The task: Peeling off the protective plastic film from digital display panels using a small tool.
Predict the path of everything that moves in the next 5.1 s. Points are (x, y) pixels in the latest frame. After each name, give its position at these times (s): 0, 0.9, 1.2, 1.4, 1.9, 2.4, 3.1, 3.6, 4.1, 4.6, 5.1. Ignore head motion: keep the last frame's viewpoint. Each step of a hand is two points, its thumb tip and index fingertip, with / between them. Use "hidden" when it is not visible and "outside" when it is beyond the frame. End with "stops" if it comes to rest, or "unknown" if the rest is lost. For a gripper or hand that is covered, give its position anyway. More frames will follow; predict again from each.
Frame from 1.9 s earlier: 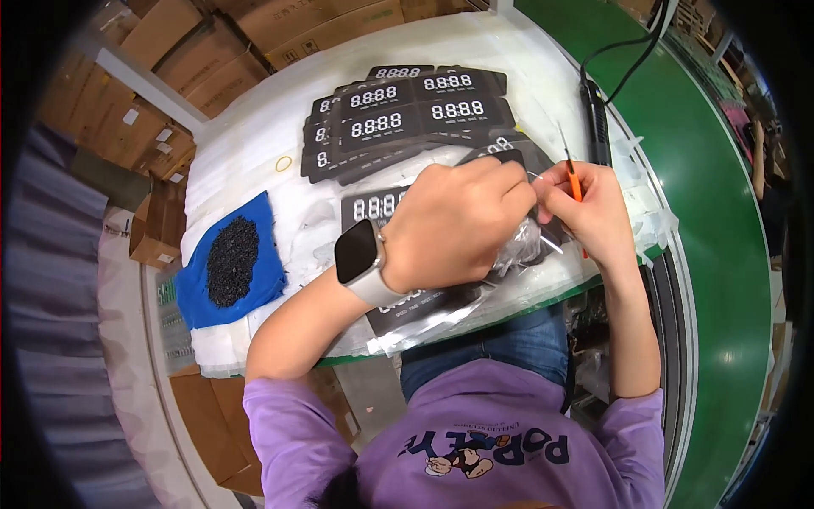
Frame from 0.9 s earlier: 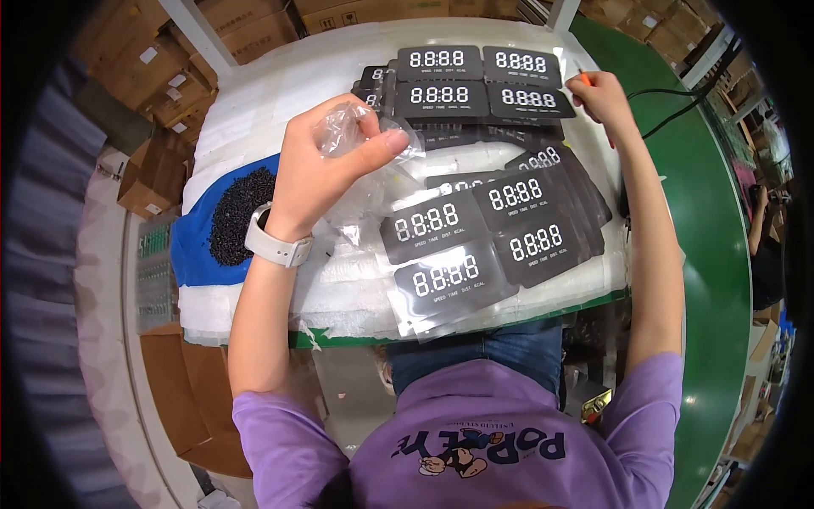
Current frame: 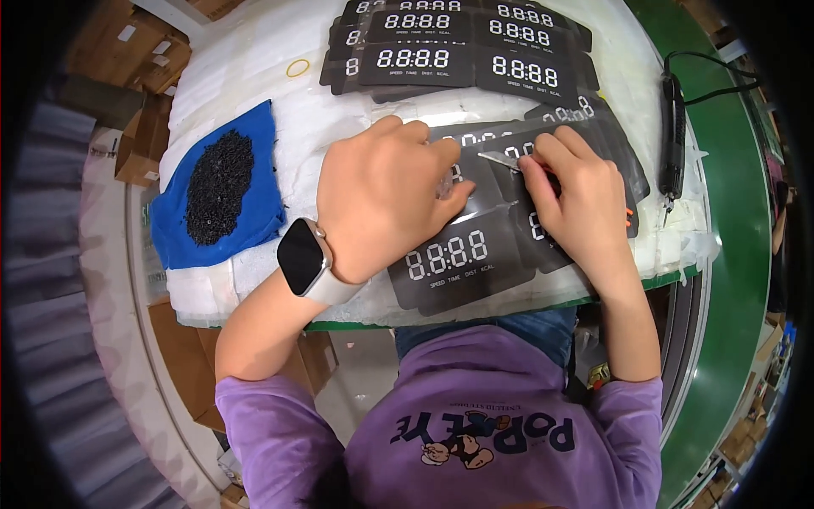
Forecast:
orange craft knife: (549, 176) (540, 182) (555, 166) (560, 164) (557, 150) (558, 158) (568, 232) (557, 242) stops
crumpled clear plastic film: (448, 181) (357, 183) (321, 186) (214, 179) (331, 176) (194, 175) (477, 245) (479, 236) (485, 235) (484, 235) (479, 215)
left hand: (453, 179)/(438, 168) (460, 163)/(462, 154) (340, 173)/(340, 160) (197, 148)/(190, 143) (357, 189)/(339, 139) (179, 128)/(178, 117) (469, 237)/(468, 226) (474, 225)/(506, 207) (470, 226)/(498, 216) (467, 226)/(491, 215) (462, 231)/(492, 218)
right hand: (527, 158)/(543, 165) (518, 168)/(535, 171) (540, 153)/(560, 161) (543, 151)/(567, 161) (541, 144)/(557, 154) (540, 145)/(558, 154) (548, 213)/(562, 219) (535, 231)/(551, 232) (530, 233)/(551, 240) stops

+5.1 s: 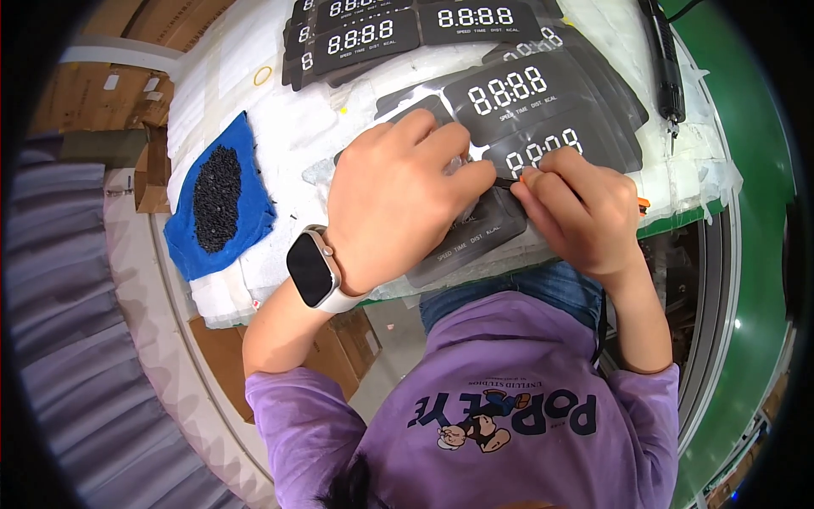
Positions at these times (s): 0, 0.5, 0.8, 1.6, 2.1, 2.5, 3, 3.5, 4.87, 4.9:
orange craft knife: (549, 191) (547, 187) (554, 177) (630, 123) (609, 139) (610, 142) (601, 150) (602, 149) (572, 78) (570, 77)
crumpled clear plastic film: (458, 172) (369, 194) (315, 210) (252, 201) (524, 155) (532, 161) (531, 163) (533, 160) (294, 112) (326, 88)
black four-display panel sheet: (485, 145) (478, 149) (470, 152) (430, 167) (418, 161) stops
left hand: (445, 192)/(470, 172) (448, 191)/(457, 175) (335, 215)/(337, 202) (214, 203)/(221, 169) (519, 143)/(509, 131) (505, 143)/(522, 125) (508, 136)/(527, 124) (499, 129)/(531, 115) (333, 94)/(295, 99) (369, 76)/(332, 68)
right hand: (518, 189)/(539, 187) (521, 177)/(540, 173) (530, 163)/(542, 160) (616, 106)/(617, 97) (587, 120)/(601, 124) (587, 126)/(602, 130) (579, 138)/(592, 138) (578, 150)/(561, 114) (562, 65)/(569, 66) (557, 64)/(568, 68)

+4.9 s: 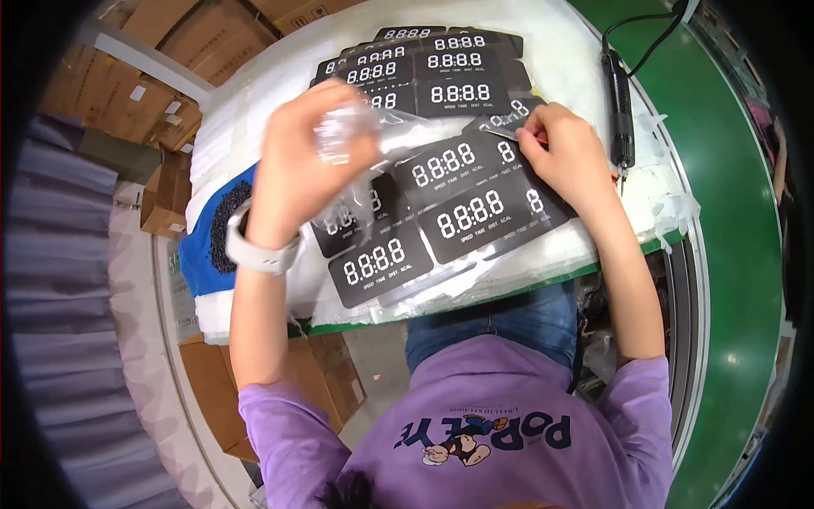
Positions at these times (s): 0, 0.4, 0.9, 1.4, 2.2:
orange craft knife: (535, 140) (537, 150) (538, 154) (537, 157) (534, 164)
crumpled clear plastic film: (346, 146) (458, 219) (362, 159) (370, 152) (274, 208)
black four-display panel sheet: (413, 215) (413, 215) (407, 211) (406, 212) (398, 200)
left hand: (377, 141)/(352, 132) (443, 150)/(457, 138) (474, 146)/(464, 132) (476, 147)/(479, 141) (273, 203)/(264, 204)
right hand: (525, 130)/(535, 132) (518, 140)/(529, 139) (517, 145)/(526, 141) (511, 156)/(524, 151) (513, 161)/(496, 143)

